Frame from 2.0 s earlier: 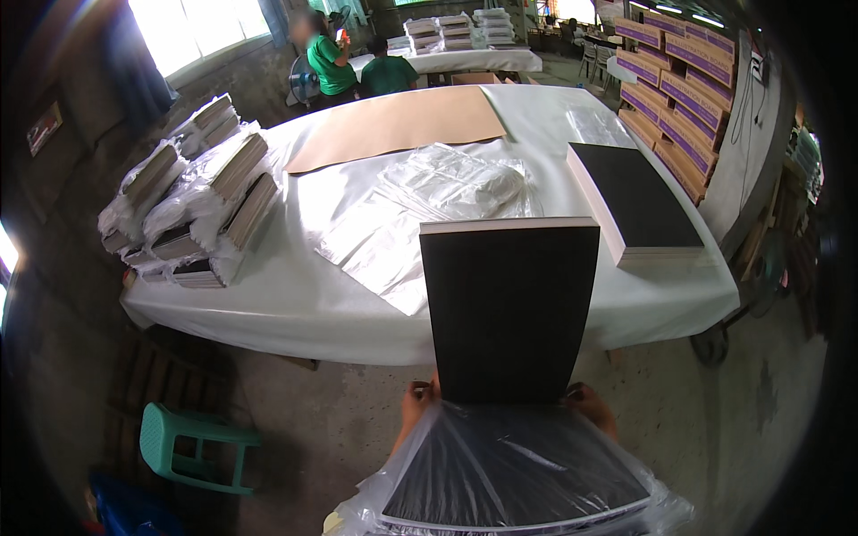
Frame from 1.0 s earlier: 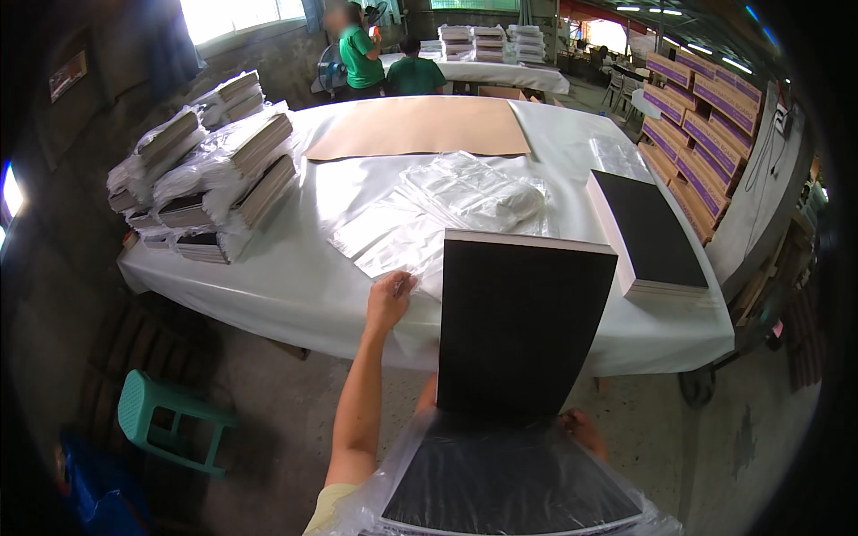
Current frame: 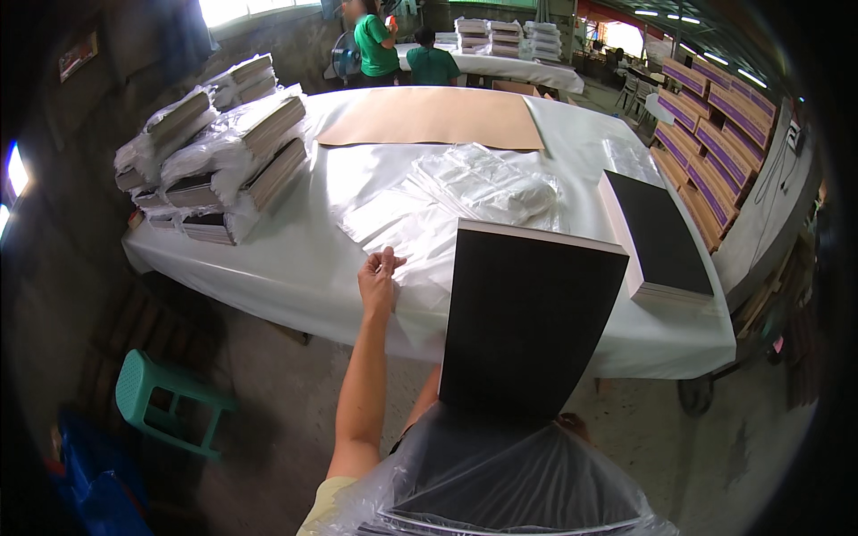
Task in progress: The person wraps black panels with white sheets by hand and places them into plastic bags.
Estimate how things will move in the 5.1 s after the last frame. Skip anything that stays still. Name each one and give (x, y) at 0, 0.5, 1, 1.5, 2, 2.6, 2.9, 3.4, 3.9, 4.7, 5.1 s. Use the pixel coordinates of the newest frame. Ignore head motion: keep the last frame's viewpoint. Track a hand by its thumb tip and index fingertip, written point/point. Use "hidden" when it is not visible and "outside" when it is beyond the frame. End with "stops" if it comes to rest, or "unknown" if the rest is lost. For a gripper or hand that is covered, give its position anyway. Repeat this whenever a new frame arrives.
clear plastic bag: (416, 241) (416, 244) (416, 247) (419, 252) (422, 246) (406, 192) (367, 201) (357, 356) (485, 377) (527, 349) (529, 367)
bunch of clear plastic bags: (416, 241) (416, 244) (416, 247) (419, 252) (422, 246) (406, 192) (367, 201) (357, 356) (472, 372) (523, 352) (522, 372)
left hand: (392, 249)/(396, 254) (407, 266)/(404, 267) (427, 285)/(417, 264) (407, 262)/(398, 264) (402, 252)/(401, 252) (352, 137)/(364, 148) (229, 149)/(244, 146) (526, 327)/(518, 328) (563, 341)/(560, 337) (548, 310)/(537, 274) (541, 336)/(540, 279)
right hand: (558, 415)/(565, 417) (560, 413)/(565, 414) (562, 411)/(568, 413) (566, 407)/(571, 409) (571, 406)/(577, 409) (580, 409)/(585, 412) (587, 414)/(591, 419) (641, 398)/(639, 397) (521, 414)/(583, 323) (566, 320)/(594, 270) (574, 312)/(581, 305)

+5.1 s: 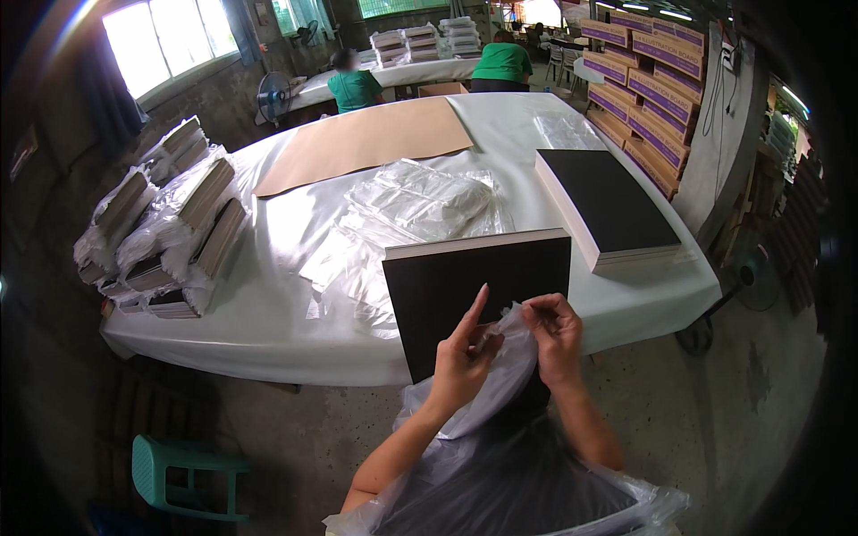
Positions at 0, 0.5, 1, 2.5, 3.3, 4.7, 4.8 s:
clear plastic bag: (493, 375) (489, 374) (484, 390) stops
bunch of clear plastic bags: (488, 382) (484, 381) (479, 399) stops
left hand: (496, 342)/(479, 288) (500, 340)/(479, 300) (513, 350)/(512, 347) (503, 345)/(494, 338) (506, 350)/(494, 344) (498, 345)/(487, 341) (499, 346)/(486, 341)
right hand: (523, 312)/(529, 302) (516, 315)/(519, 308) (510, 319)/(507, 311) (507, 331)/(510, 308) (512, 334)/(513, 333) (503, 335)/(518, 304) (504, 336)/(515, 306)

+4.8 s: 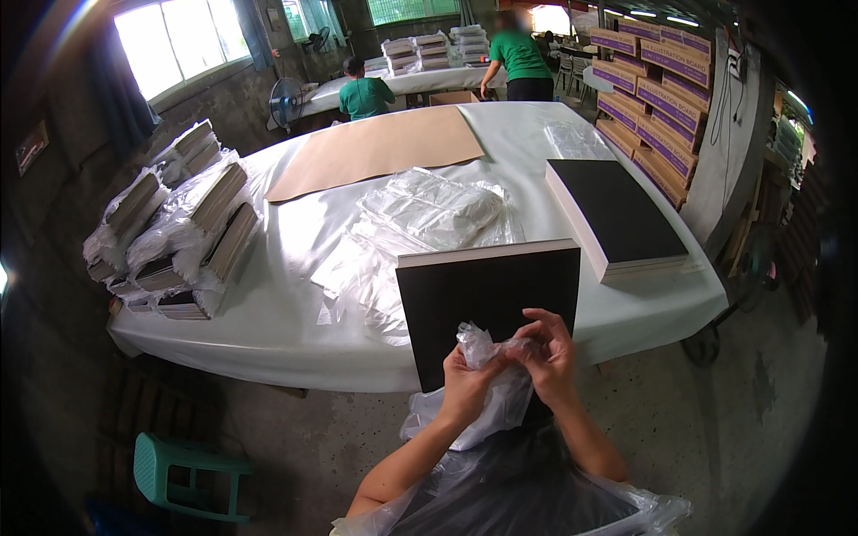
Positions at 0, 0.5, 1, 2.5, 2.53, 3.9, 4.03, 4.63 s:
clear plastic bag: (496, 397) (496, 395) (498, 398) (531, 396) (530, 398) (498, 352) (516, 358) (473, 364)
bunch of clear plastic bags: (491, 405) (490, 406) (490, 409) (472, 441) (471, 444) (441, 422) (440, 422) (407, 412)
left hand: (509, 354)/(496, 349) (507, 355)/(489, 346) (511, 356)/(498, 348) (511, 448)/(509, 428) (503, 456)/(504, 436) (401, 394)/(446, 371) (393, 372)/(435, 347) (370, 447)/(393, 341)
right hand: (514, 344)/(526, 315) (518, 342)/(526, 311) (515, 344)/(515, 328) (581, 301)/(578, 309) (583, 301)/(581, 306) (622, 313)/(571, 287) (623, 324)/(556, 298) (557, 322)/(558, 304)

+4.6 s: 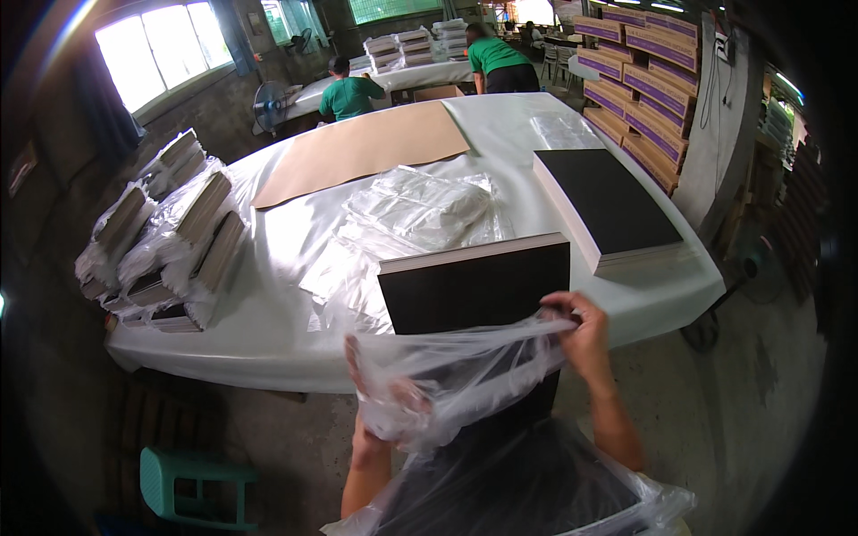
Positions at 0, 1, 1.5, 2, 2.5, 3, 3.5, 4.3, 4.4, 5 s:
clear plastic bag: (463, 368) (479, 346) (486, 298) (479, 323) (498, 364) (520, 427) (504, 431) (501, 457) (503, 460) (510, 476)
bunch of clear plastic bags: (395, 422) (404, 409) (399, 396) (382, 395) (389, 427) (415, 414) (420, 412) (394, 421) (400, 420) (405, 433)
black panel with white back: (477, 335) (477, 335) (485, 338) (487, 370) (495, 408) (507, 452) (504, 435) (501, 457) (503, 460) (510, 476)
left hand: (360, 459)/(377, 350) (388, 367)/(377, 345) (387, 319)/(381, 272) (366, 337)/(367, 332) (356, 363)/(397, 360) (430, 442)/(444, 417) (436, 429)/(441, 414) (410, 431)/(410, 425) (414, 427)/(415, 424) (422, 438)/(421, 437)
right hand: (549, 319)/(549, 301) (562, 331)/(564, 296) (576, 272)/(574, 235) (577, 274)/(592, 265) (605, 317)/(617, 318) (651, 405)/(626, 349) (565, 407)/(564, 386) (559, 416)/(555, 404) (557, 415)/(553, 404) (566, 411)/(564, 402)

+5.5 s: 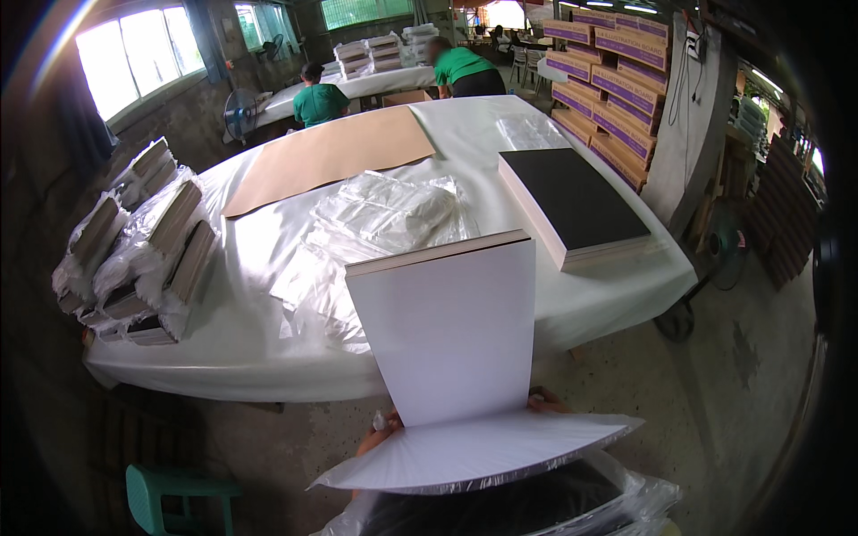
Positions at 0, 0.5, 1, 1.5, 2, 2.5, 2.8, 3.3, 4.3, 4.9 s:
clear plastic bag: (476, 452) (480, 473) (484, 474) (481, 490) stops
bunch of clear plastic bags: (379, 422) (370, 434) (361, 445) (375, 395) (432, 378) (449, 378) (450, 379) (442, 378) (439, 382) (430, 388)
black panel with white back: (476, 452) (480, 473) (484, 474) (481, 490) stops
left hand: (393, 420)/(398, 417) (398, 423)/(393, 410) (398, 415)/(385, 405) (338, 373)/(387, 328) (389, 354)/(422, 305) (469, 363)/(465, 326) (459, 344)/(459, 333) (457, 344)/(452, 328) (379, 325)/(404, 340) (363, 390)/(356, 390)
right hand: (529, 408)/(526, 398) (522, 414)/(522, 392) (529, 410)/(535, 399) (512, 366)/(513, 337) (436, 363)/(445, 325) (460, 350)/(472, 332) (473, 331)/(478, 315) (478, 329)/(494, 283) (479, 327)/(479, 306) (517, 309)/(521, 303)

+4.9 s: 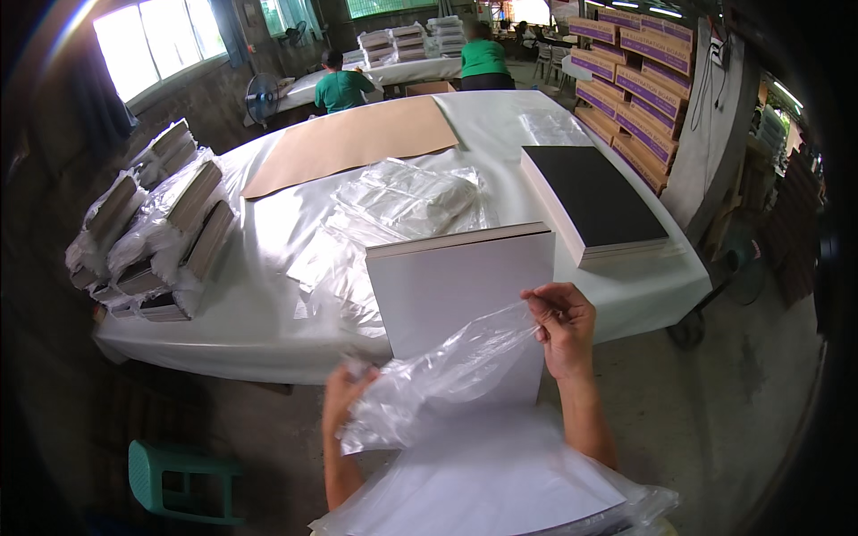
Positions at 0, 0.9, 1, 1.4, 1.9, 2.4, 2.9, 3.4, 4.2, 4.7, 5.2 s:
bunch of clear plastic bags: (442, 375) (469, 375) (469, 377) (468, 380) (446, 387) (453, 381) (468, 375) (492, 393) (471, 402) (451, 375) (474, 395)
left hand: (375, 373)/(368, 374) (416, 378)/(401, 367) (412, 377)/(401, 367) (410, 376)/(400, 368) (372, 362)/(346, 351) (489, 377)/(480, 327) (490, 374)/(483, 366) (482, 421)/(495, 379) (432, 475)/(446, 457) (380, 408)/(405, 368) (414, 468)/(439, 416)
right hand: (535, 299)/(539, 294) (536, 300)/(542, 294) (534, 302)/(540, 296) (535, 307)/(541, 302) (505, 325)/(502, 323) (484, 340)/(488, 337) (535, 313)/(525, 328) (557, 294)/(547, 311) (585, 320)/(547, 335) (571, 341)/(516, 312) (543, 298)/(550, 295)

